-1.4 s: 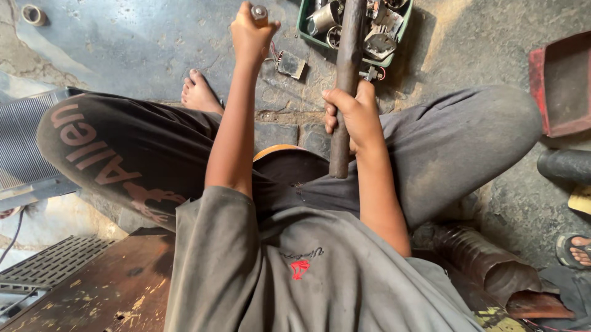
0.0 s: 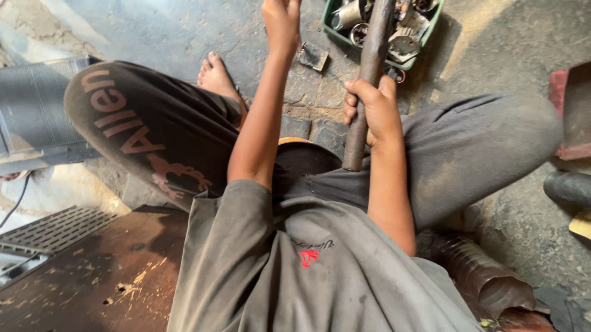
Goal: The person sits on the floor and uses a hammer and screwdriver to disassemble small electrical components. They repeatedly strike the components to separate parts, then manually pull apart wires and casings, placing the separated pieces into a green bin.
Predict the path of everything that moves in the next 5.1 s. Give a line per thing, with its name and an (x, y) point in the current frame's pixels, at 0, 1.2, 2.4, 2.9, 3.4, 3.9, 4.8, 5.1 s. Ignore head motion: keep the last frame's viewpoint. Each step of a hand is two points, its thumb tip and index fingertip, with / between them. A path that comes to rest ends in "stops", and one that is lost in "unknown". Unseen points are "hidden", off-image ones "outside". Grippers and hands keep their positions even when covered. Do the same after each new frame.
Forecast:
hammer with wooden handle: (373, 57) (354, 41) (336, 40) (328, 47) (330, 50) (324, 46) outside (358, 16)
yellow-handled screwdriver: hidden outside outside outside outside outside outside (304, 2)
right hand: (350, 83)/(359, 82) (333, 76)/(344, 76) (318, 74)/(325, 79) (311, 77)/(317, 82) (313, 79)/(318, 82) (304, 77)/(312, 80) (362, 27)/(370, 24) (355, 46)/(363, 37)

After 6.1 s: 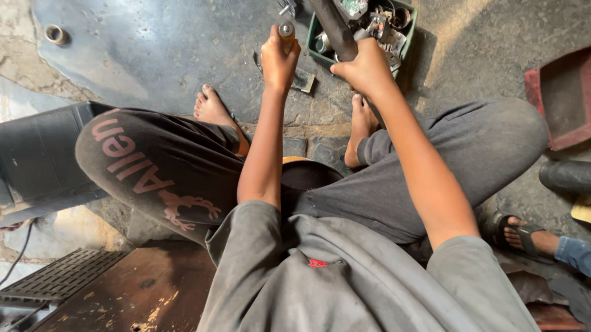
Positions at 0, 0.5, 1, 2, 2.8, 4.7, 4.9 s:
hammer with wooden handle: (343, 44) (357, 19) (357, 55) (348, 61) (325, 69) (318, 120) (318, 120)
yellow-handled screwdriver: (286, 34) (289, 35) (279, 35) (276, 38) (273, 43) (250, 119) (250, 119)
black electrical module with wires and connector: (302, 80) (302, 80) (302, 80) (302, 80) (302, 80) outside outside
left hand: (295, 39)/(282, 28) (298, 41)/(286, 31) (291, 39)/(277, 36) (289, 40)/(275, 32) (283, 44)/(271, 44) outside outside
right hand: (335, 67)/(345, 57) (339, 44)/(351, 39) (353, 81)/(361, 66) (334, 82)/(340, 70) (328, 83)/(340, 65) (301, 13)/outside outside

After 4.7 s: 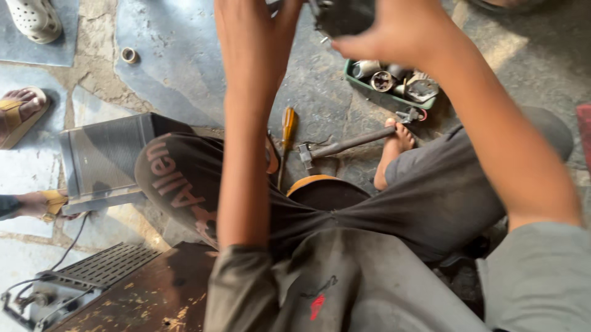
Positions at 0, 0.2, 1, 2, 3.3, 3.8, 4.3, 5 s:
black electrical module with wires and connector: (344, 17) (428, 35) (467, 80) (438, 24) (393, 66) (405, 61) (403, 57) (436, 51)
left hand: outside (397, 13)/outside (394, 134)/(381, 113) (415, 76)/outside (395, 14)/outside (399, 28)/(386, 24) (389, 18)/outside (433, 86)/(418, 50)
right hand: (341, 44)/(355, 1) outside (520, 77)/(472, 90) outside/(430, 12) (404, 40)/(407, 28) (448, 10)/(434, 3) (450, 23)/(432, 27) (474, 62)/(445, 56)

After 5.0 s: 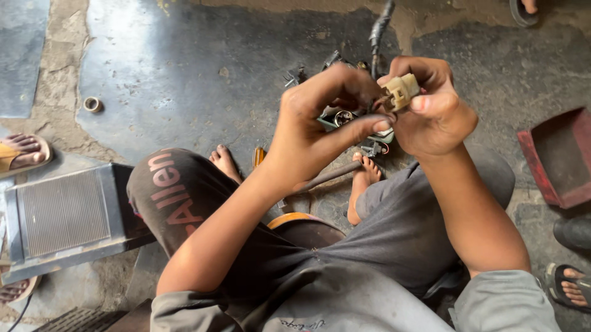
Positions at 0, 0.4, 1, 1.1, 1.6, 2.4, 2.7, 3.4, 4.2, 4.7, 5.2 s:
black electrical module with wires and connector: (383, 97) (356, 103) (345, 85) (344, 86) (348, 105) (356, 96) (354, 99) (343, 103) (341, 96) (343, 93) (310, 85)
left hand: (386, 126)/(368, 96) (370, 106)/(352, 57) (362, 94)/(346, 71) (361, 96)/(343, 72) (360, 112)/(339, 87) (361, 90)/(360, 73) (357, 88)/(337, 54) (338, 72)/(321, 50) (323, 52)/(311, 35) (309, 48)/(315, 53) (209, 26)/(224, 22)
right hand: (420, 103)/(396, 98) (384, 90)/(374, 89) (366, 57)/(356, 77) (363, 55)/(356, 76) (355, 54)/(358, 90) (385, 30)/(377, 68) (379, 37)/(371, 76) (359, 51)/(355, 80) (364, 27)/(359, 54) (386, 19)/(381, 44) (327, 62)/(311, 70)

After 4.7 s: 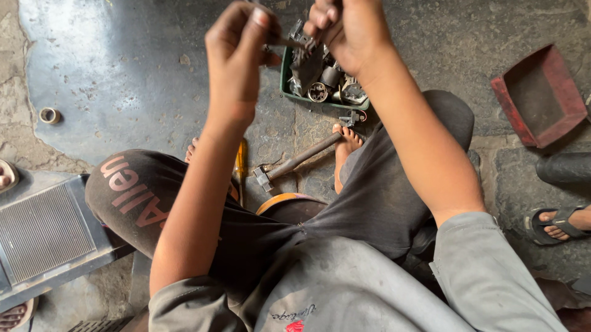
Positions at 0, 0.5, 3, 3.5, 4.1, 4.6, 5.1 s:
black electrical module with wires and connector: (307, 61) (269, 57) (320, 69) (328, 65) (329, 66) (333, 40) (305, 52)
left hand: (259, 16)/(268, 21) (147, 7)/(163, 0) (276, 48)/(284, 54) (276, 29)/(296, 46) (300, 49)/(292, 49) (298, 71)/(280, 55) (287, 63)/(283, 41)
right hand: outside/(338, 2) (281, 28)/(268, 40) (320, 34)/(315, 45) (324, 17)/(313, 39) (327, 28)/(325, 30) (324, 24)/(332, 24) (305, 63)/(306, 47)

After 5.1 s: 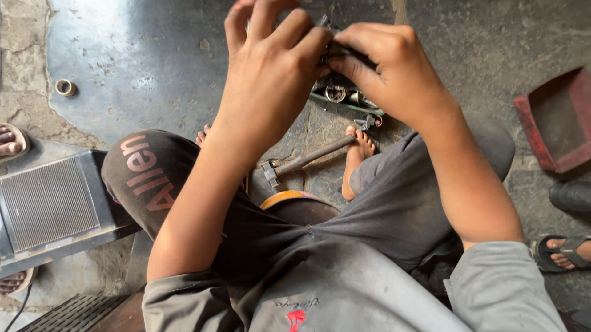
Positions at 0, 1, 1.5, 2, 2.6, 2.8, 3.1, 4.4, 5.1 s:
black electrical module with wires and connector: (340, 51) (356, 94) (362, 83) (362, 83) (369, 69) (382, 67) (384, 37) hidden (322, 114)
left hand: (321, 60)/(320, 37) (320, 72)/(309, 73) (326, 64)/(320, 60) (339, 80)/(331, 62) (326, 62)/(319, 57) (339, 76)/(334, 59) (324, 90)/(343, 78) (335, 55)/(324, 28) unknown
right hand: (337, 62)/(341, 46) (345, 60)/(358, 74) (347, 43)/(367, 65) (346, 41)/(367, 54) (390, 14)/(391, 34) (422, 6)/(416, 21) outside unknown

